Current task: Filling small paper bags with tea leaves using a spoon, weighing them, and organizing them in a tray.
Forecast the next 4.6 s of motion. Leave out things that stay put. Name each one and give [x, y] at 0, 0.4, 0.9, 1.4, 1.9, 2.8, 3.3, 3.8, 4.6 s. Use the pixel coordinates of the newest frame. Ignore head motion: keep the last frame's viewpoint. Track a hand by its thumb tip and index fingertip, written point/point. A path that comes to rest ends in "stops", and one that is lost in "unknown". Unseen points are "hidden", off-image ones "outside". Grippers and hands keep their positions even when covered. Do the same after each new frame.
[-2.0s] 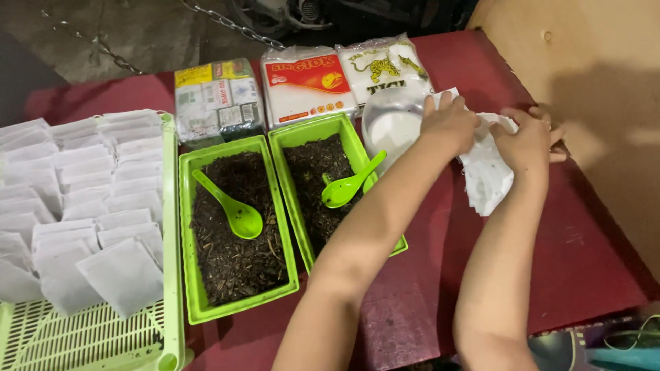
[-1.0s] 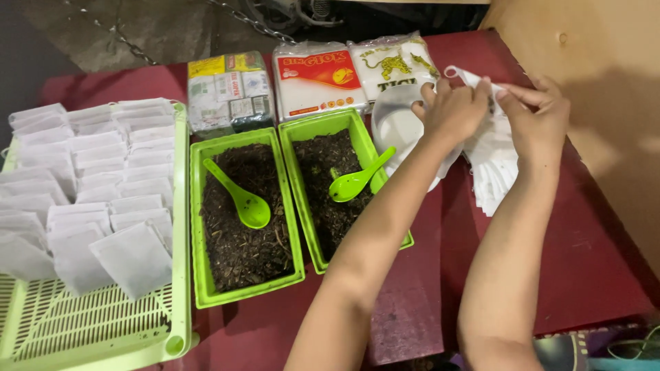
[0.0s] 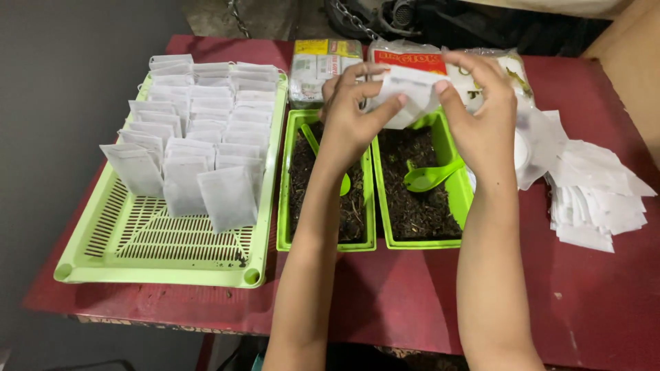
small white paper tea bag: [408, 97] [405, 124] [407, 134] [420, 131] [412, 140] [412, 135] [411, 122] [417, 120] [411, 126]
left hand: [403, 100]/[399, 88] [393, 108]/[386, 93] [387, 119]/[389, 111] [388, 121]/[372, 112] [396, 124]/[396, 123] [402, 123]/[403, 116] [379, 121]/[381, 113] [454, 149]/[422, 87] [432, 131]/[420, 113]
right hand: [442, 82]/[441, 57] [426, 98]/[427, 94] [409, 116]/[414, 112] [412, 113]/[430, 114] [427, 105]/[416, 108] [428, 113]/[427, 106] [443, 101]/[447, 95] [432, 101]/[429, 98] [430, 106]/[434, 101]

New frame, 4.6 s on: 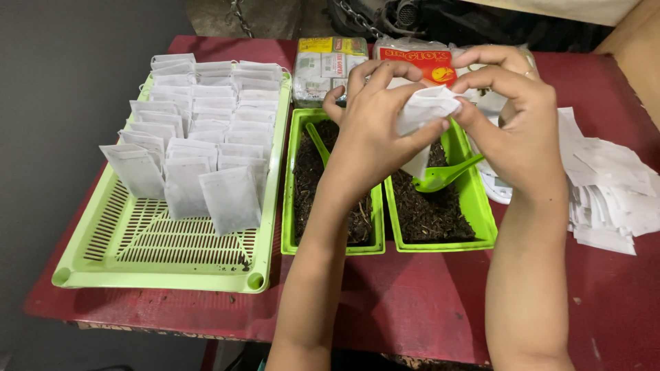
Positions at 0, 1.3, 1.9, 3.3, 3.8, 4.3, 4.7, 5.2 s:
small white paper tea bag: [425, 120] [431, 133] [411, 123] [411, 129] [411, 134] stops
green plastic spoon: [445, 174] [445, 174] [445, 174] [449, 118] [455, 173] [468, 203] [445, 181] [454, 116]
left hand: [448, 124]/[434, 106] [437, 166]/[422, 146] [382, 145]/[381, 137] [381, 147]/[382, 144] [387, 152]/[381, 153] [384, 155]/[379, 154] stops
right hand: [447, 96]/[450, 91] [447, 119]/[452, 110] [497, 147]/[496, 134] [448, 123]/[452, 121] [454, 167]/[463, 167] [462, 163]/[484, 174] [466, 140]/[473, 154] [447, 111]/[454, 110]

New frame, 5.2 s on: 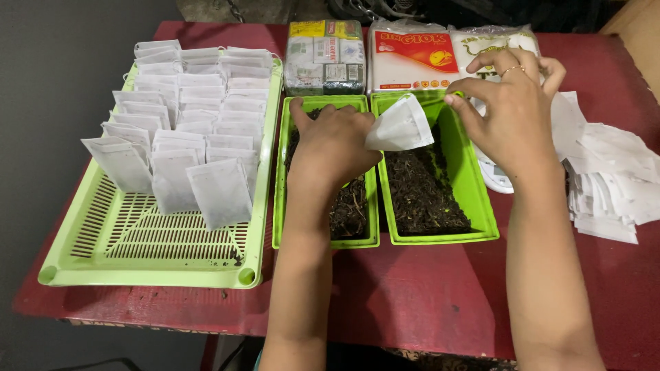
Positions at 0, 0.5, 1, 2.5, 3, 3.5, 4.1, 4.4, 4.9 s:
small white paper tea bag: [402, 126] [402, 126] [402, 127] [414, 122] [415, 112] [400, 114] [396, 119] [403, 116] [427, 99]
green plastic spoon: [450, 103] [442, 153] [437, 159] [484, 87] [468, 79] [483, 61] [456, 178] stops
left hand: [373, 149]/[373, 145] [370, 149]/[371, 146] [364, 148]/[370, 148] [396, 150]/[387, 146] [407, 147]/[390, 125] [395, 149]/[372, 143] [383, 149]/[366, 151] [390, 145]/[378, 152] [426, 147]/[406, 110]
right hand: [443, 98]/[451, 97] [447, 122]/[453, 125] [446, 129]/[445, 129] [548, 55]/[535, 59] [546, 91]/[534, 69] [581, 55]/[556, 52] [481, 145]/[492, 161] [491, 129]/[493, 145] [442, 111]/[451, 105]

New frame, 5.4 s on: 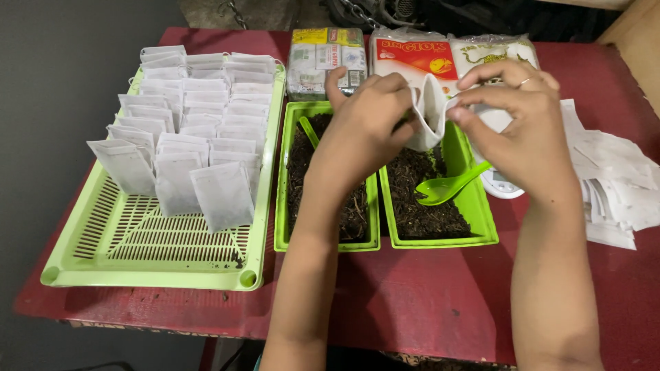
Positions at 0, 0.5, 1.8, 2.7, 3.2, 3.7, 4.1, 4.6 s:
small white paper tea bag: [429, 113] [437, 106] [468, 72] [437, 89] [442, 115] [433, 134] [438, 128] [429, 133]
left hand: [413, 125]/[410, 118] [410, 139]/[390, 113] [427, 126]/[414, 123] [418, 128]/[402, 112] [438, 140]/[425, 108] [424, 118]/[422, 108] [441, 124]/[405, 95] [417, 112]/[417, 107]
right hand: [446, 110]/[451, 106] [474, 85]/[480, 81] [428, 127]/[423, 118] [432, 128]/[427, 123] [446, 116]/[450, 100] [443, 123]/[439, 106] [440, 120]/[461, 115] [448, 124]/[443, 104]

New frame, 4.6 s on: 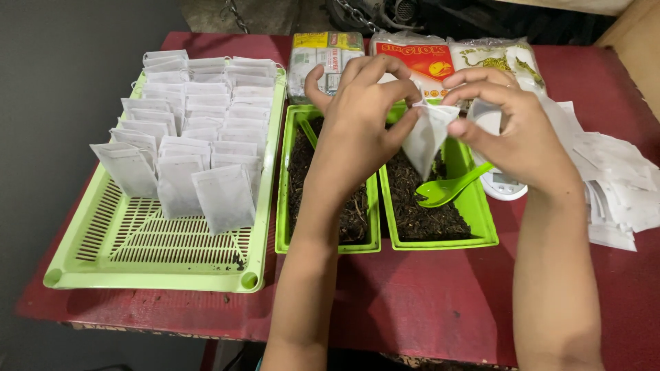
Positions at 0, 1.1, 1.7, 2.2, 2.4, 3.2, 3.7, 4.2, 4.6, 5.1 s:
small white paper tea bag: [428, 135] [418, 134] [421, 153] [438, 138] [438, 133] [428, 129] stops
green plastic spoon: [452, 187] [452, 187] [452, 187] [452, 187] [452, 187] [454, 185] [430, 173] [431, 167] [430, 163] [428, 158]
left hand: [417, 115]/[416, 109] [442, 153]/[427, 116] [424, 127]/[419, 134] [439, 180]/[428, 141] [424, 169]/[405, 151] [395, 161]/[383, 154] stops
right hand: [446, 126]/[442, 107] [440, 121]/[440, 116] [435, 123]/[434, 119] [469, 116]/[465, 101] [473, 114]/[473, 99] [489, 157]/[509, 157] [449, 143]/[449, 137] [460, 153]/[448, 127] [459, 132]/[446, 128] [458, 129]/[446, 121]

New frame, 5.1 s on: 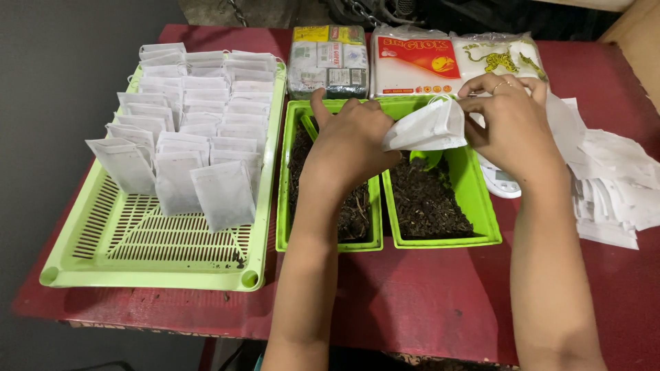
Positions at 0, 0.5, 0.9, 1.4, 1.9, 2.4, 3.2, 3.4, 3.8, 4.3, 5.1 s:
small white paper tea bag: [428, 127] [428, 129] [425, 138] [422, 140] [417, 139] [425, 137] [428, 133] [426, 133] stops
green plastic spoon: [431, 156] [433, 171] [448, 161] [458, 137] [497, 106] [514, 97] [493, 96] [494, 92] [503, 83] [484, 108] [456, 178]
left hand: [394, 158]/[383, 151] [392, 161]/[383, 150] [391, 165]/[379, 166] [391, 168]/[379, 170] [371, 163]/[374, 171] [386, 163]/[378, 172] [412, 168]/[390, 166] [411, 168]/[390, 169] [409, 164]/[392, 164] [402, 158]/[384, 165] [400, 159]/[383, 163]
right hand: [463, 126]/[450, 118] [448, 154]/[433, 135] [467, 126]/[456, 123] [472, 116]/[466, 112] [560, 60]/[551, 60] [592, 45]/[578, 55] [557, 81]/[543, 72] [570, 81]/[556, 71] [599, 86]/[572, 71] [523, 74]/[517, 71] [494, 145]/[503, 170]

